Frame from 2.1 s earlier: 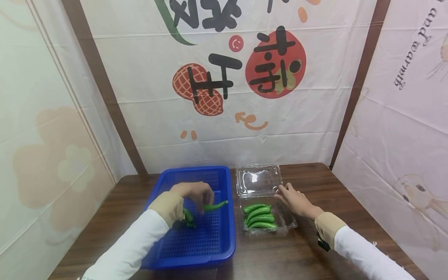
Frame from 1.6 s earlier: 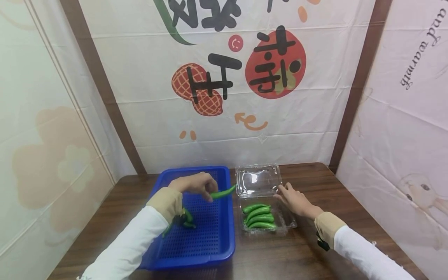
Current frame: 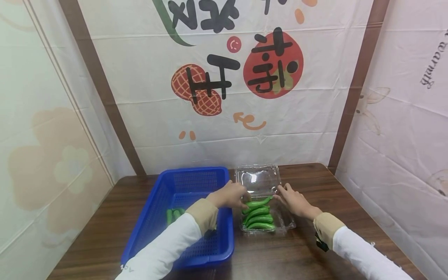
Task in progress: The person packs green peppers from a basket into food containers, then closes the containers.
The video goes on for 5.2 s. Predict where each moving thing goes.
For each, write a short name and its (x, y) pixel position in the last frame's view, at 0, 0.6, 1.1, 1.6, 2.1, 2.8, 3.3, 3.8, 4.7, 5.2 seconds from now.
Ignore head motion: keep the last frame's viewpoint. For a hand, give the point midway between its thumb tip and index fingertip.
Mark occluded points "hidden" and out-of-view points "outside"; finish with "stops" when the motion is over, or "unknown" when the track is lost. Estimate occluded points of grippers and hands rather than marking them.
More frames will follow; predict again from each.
green pepper: (258, 203) (259, 211) (259, 213) stops
left hand: (239, 206) (240, 213) (238, 214) (239, 210) (233, 196) (221, 190) (204, 189) (190, 200) (178, 214) (176, 215)

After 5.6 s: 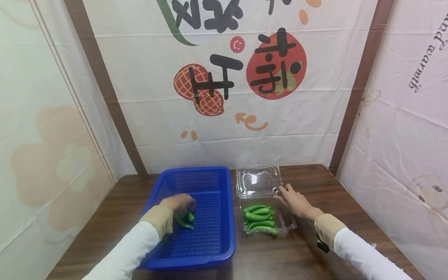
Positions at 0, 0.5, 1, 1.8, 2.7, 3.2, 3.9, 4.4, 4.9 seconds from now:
green pepper: (190, 215) (191, 213) (197, 203) (213, 193) (234, 188) (246, 188) (259, 192) (259, 202) (260, 205)
left hand: (178, 214) (179, 212) (187, 202) (203, 196) (221, 192) (234, 190) (246, 194) (245, 203) (245, 205)

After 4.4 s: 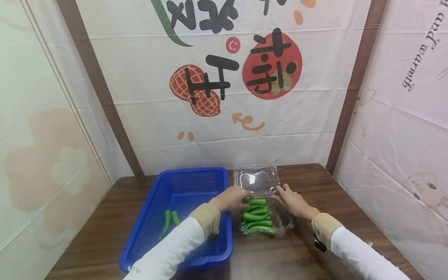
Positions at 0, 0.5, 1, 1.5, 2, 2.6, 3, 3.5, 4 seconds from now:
left hand: (242, 203) (242, 205) (241, 207) (238, 205) (238, 205) (233, 191) (214, 190) (194, 192) (178, 209)

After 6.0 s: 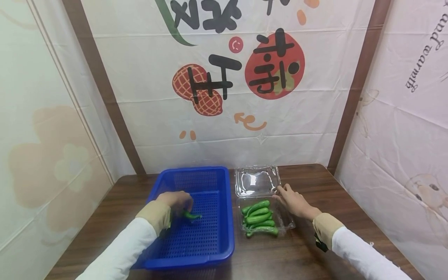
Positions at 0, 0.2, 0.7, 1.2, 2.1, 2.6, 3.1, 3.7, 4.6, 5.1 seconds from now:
green pepper: (190, 215) (197, 208) (205, 196) (222, 190) (250, 194) (255, 200) (257, 212) (260, 222) (257, 224) (256, 225)
left hand: (176, 212) (181, 208) (193, 198) (210, 192) (233, 196) (237, 204) (241, 214) (243, 221) (243, 216) (236, 200)

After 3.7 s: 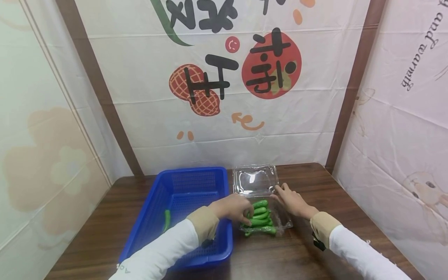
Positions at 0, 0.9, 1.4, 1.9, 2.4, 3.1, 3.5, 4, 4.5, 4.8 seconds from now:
green pepper: (167, 221) (167, 221) (167, 221) (167, 221) (167, 221) (167, 221) (167, 221) (164, 229) (165, 227) (167, 223)
left hand: (241, 221) (242, 216) (234, 200) (218, 192) (190, 192) (166, 207) (161, 216) (161, 220) (165, 218) (170, 210)

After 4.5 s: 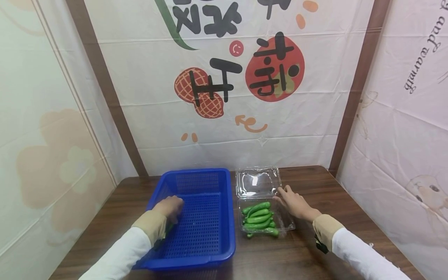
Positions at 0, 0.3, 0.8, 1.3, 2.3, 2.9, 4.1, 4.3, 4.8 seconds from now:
green pepper: (170, 224) (172, 220) (193, 207) (204, 200) (231, 189) (250, 196) (260, 205) stops
left hand: (169, 218) (174, 210) (186, 198) (196, 200) (224, 190) (244, 197) (251, 213) (251, 209) (239, 184)

